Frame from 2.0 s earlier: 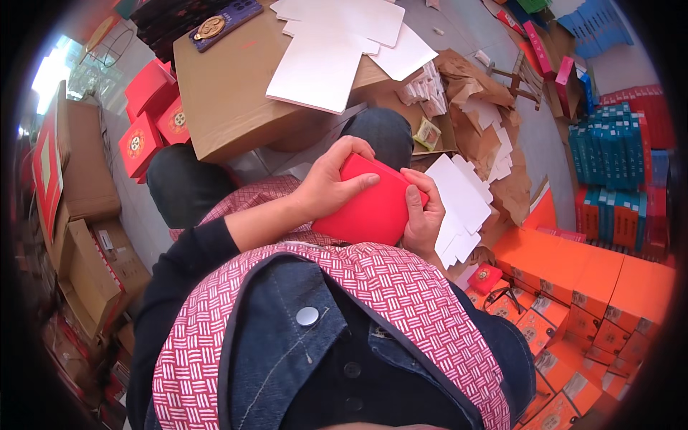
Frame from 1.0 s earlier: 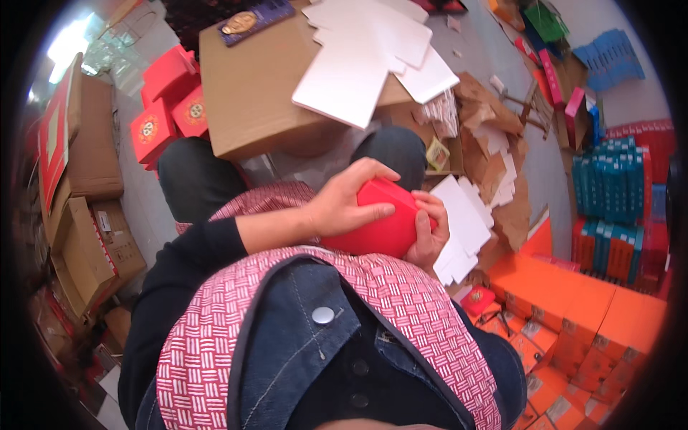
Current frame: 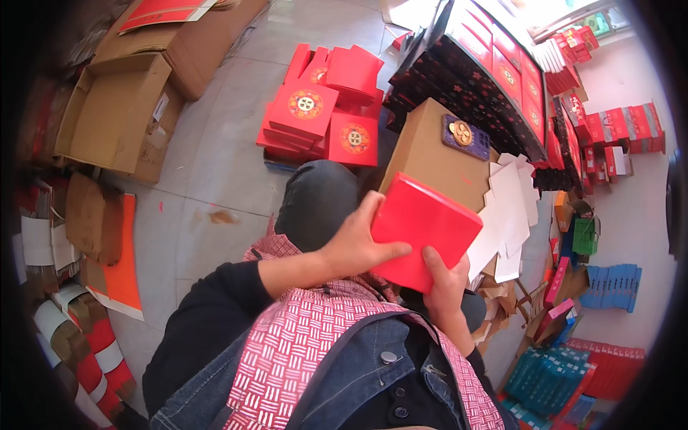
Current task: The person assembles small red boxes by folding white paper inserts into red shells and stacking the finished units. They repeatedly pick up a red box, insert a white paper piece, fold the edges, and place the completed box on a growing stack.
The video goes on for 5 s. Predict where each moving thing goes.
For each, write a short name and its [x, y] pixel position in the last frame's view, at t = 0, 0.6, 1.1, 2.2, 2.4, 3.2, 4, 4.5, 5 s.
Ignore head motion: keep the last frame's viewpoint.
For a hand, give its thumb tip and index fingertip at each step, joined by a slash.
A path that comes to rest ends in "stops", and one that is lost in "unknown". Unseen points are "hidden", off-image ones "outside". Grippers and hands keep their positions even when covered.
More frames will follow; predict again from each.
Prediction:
small red box: [423, 231] [366, 116] [283, 42] [324, 83] [321, 73] [321, 73] [321, 73] hidden hidden
red box folded from a white-backed blank: [503, 210] [503, 210] [503, 210] [503, 210] [503, 210] [491, 217] [499, 218] [435, 319] [433, 321]
left hand: [406, 248]/[396, 204] [358, 125]/[337, 105] [274, 47]/[258, 45] [316, 84]/[301, 83] [304, 59]/[303, 66] [374, 162]/[380, 154] [479, 243]/[485, 240] [458, 317]/[459, 310] [453, 323]/[455, 311]
right hand: [429, 248]/[437, 226] [417, 203]/[431, 179] [431, 205]/[438, 183] [454, 194]/[462, 181] [486, 213]/[495, 198] [456, 274]/[466, 261] [470, 309]/[479, 309] [485, 307]/[472, 296] [458, 343]/[483, 313]

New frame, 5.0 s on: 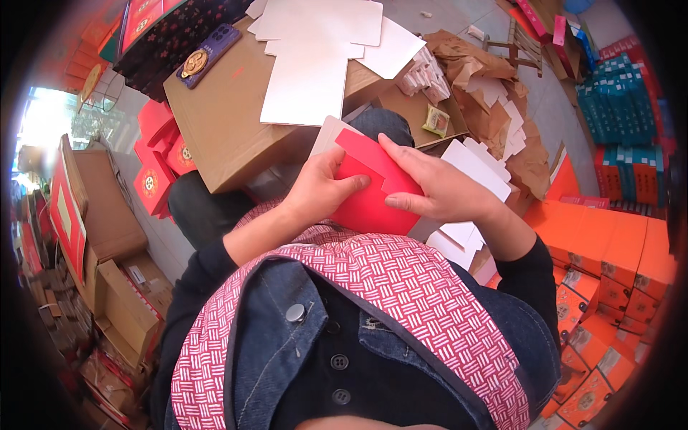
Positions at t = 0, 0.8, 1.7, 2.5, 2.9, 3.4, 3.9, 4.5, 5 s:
red box folded from a white-backed blank: [374, 188] [380, 189] [380, 194] [378, 196] [378, 194] [381, 197] [385, 187] [390, 182] [384, 176]
left hand: [368, 179]/[366, 163] [367, 178]/[362, 147] [366, 186]/[356, 158] [367, 185]/[355, 160] [371, 169]/[375, 165] [372, 173]/[376, 171] [366, 155]/[355, 134] [372, 132]/[385, 122] [367, 114]/[384, 114]
right hand: [393, 195]/[383, 135] [402, 167]/[392, 136] [401, 164]/[380, 141] [399, 169]/[378, 146] [408, 180]/[385, 149] [415, 195]/[389, 167] [420, 184]/[404, 139] [449, 155]/[432, 147] [433, 135]/[446, 119]

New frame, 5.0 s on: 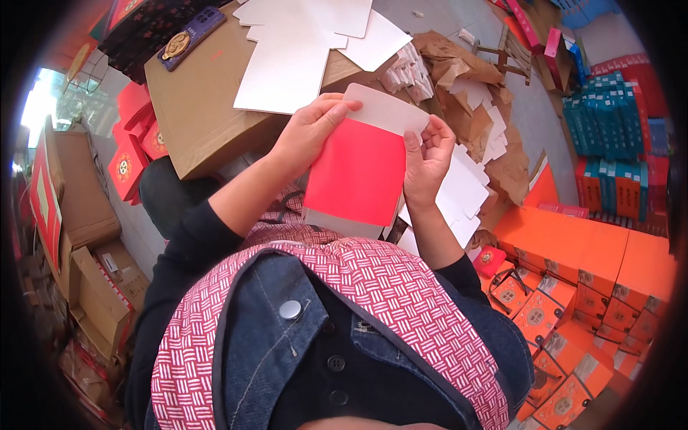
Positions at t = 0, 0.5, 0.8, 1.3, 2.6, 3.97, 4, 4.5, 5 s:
red box folded from a white-backed blank: [357, 170] [368, 173] [362, 172] [364, 169] [369, 181] [367, 183] [367, 183] [370, 180] [372, 180]
left hand: [343, 104]/[361, 106] [352, 114]/[364, 119] [340, 112]/[354, 116] [335, 120]/[348, 115] [354, 144]/[358, 124] [360, 148]/[362, 130] [360, 149]/[362, 131] [360, 142]/[359, 123] [372, 160]/[365, 102]
right hand: [411, 130]/[425, 115] [436, 107]/[421, 115] [452, 118]/[444, 120] [416, 144]/[414, 132] [390, 146]/[367, 113] [395, 153]/[393, 135] [396, 154]/[395, 136] [426, 146]/[410, 129] [403, 144]/[395, 129]

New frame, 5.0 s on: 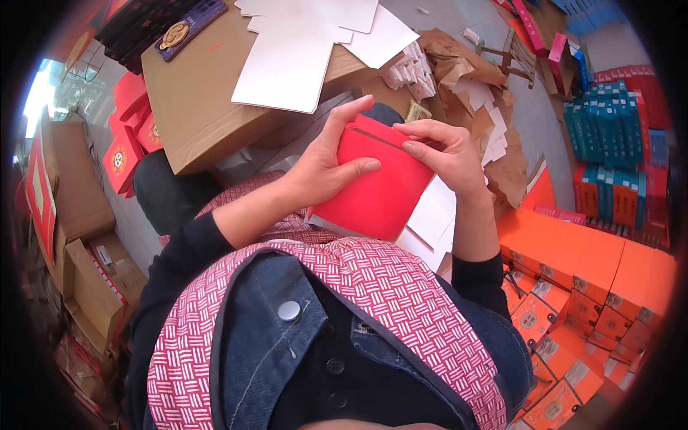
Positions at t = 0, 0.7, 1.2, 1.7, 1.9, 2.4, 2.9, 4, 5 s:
red box folded from a white-backed blank: [374, 183] [372, 184] [380, 191] [376, 193] [376, 192] [379, 195] [374, 193] [370, 189] [222, 123]
left hand: [375, 163]/[370, 102] [369, 153]/[366, 131] [395, 151]/[400, 135] [407, 160]/[411, 146] [409, 156]/[407, 148] [414, 158]/[412, 151] [417, 158]/[415, 153] [380, 162]/[360, 132] [187, 85]/[207, 91]
right hand: [407, 147]/[399, 131] [395, 136]/[392, 130] [431, 151]/[422, 139] [430, 152]/[424, 138] [429, 152]/[423, 138] [441, 155]/[434, 141] [433, 151]/[427, 143] [410, 157]/[408, 145] [382, 76]/[382, 76]

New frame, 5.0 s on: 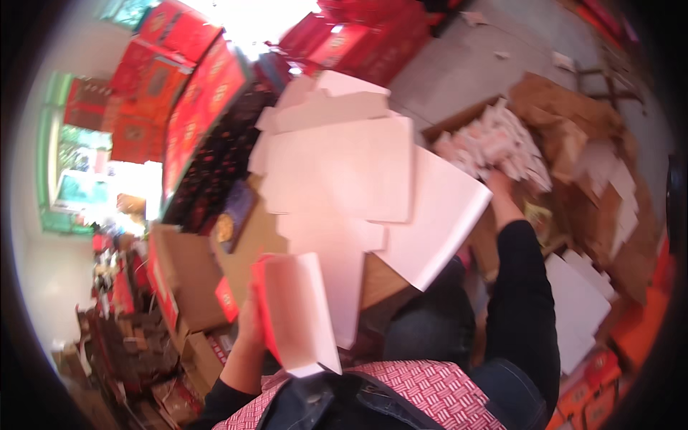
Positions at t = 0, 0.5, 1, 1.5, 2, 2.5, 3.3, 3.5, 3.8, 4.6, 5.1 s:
red box folded from a white-backed blank: [292, 312] [312, 280] [284, 283] [241, 292] [317, 380] [359, 397] [368, 397] stops
small white paper packet: hidden [506, 209] [210, 350] hidden hidden hidden hidden hidden hidden hidden hidden
left hand: [248, 286]/[275, 277] [261, 270]/[288, 262] [241, 294]/[273, 277] [236, 306]/[251, 280] [281, 353]/[291, 337] [358, 378]/[356, 357] [366, 386]/[357, 352] [364, 376]/[359, 351] [347, 361]/[352, 339] [360, 377]/[351, 371] [364, 376]/[355, 360]
right hand: [487, 165]/[488, 163] [499, 210]/[508, 205] [197, 358]/[185, 315] [239, 330]/[254, 287] [333, 374]/[341, 355] [390, 419]/[398, 396] [374, 376]/[354, 358] [376, 375]/[358, 354] [377, 374]/[358, 353] [392, 372]/[372, 354] [388, 356]/[383, 346]

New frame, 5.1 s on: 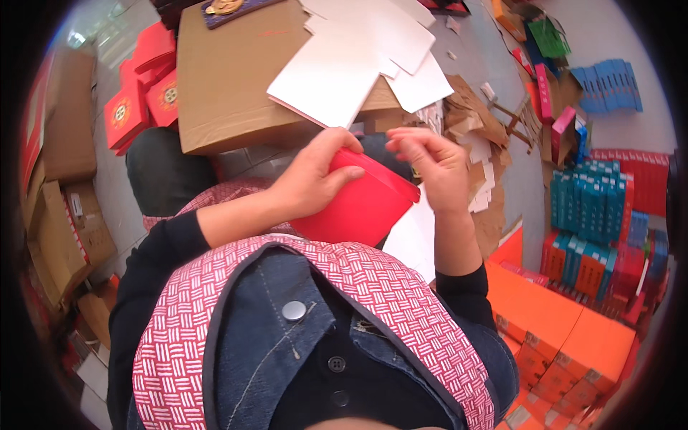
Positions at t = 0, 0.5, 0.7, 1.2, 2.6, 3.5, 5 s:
red box folded from a white-backed blank: [357, 201] [362, 211] [362, 213] [361, 219] [361, 221] [352, 218] [343, 222]
left hand: [357, 171]/[355, 151] [356, 178]/[360, 160] [358, 182]/[364, 168] [364, 198]/[368, 182] [364, 192]/[366, 174] [365, 210]/[364, 168] [341, 198]/[335, 177]
right hand: [407, 141]/[395, 137] [418, 191]/[418, 177] [420, 195]/[421, 184] [398, 189]/[397, 176] [403, 213]/[409, 194] [413, 215]/[394, 200] [399, 204]/[383, 191]

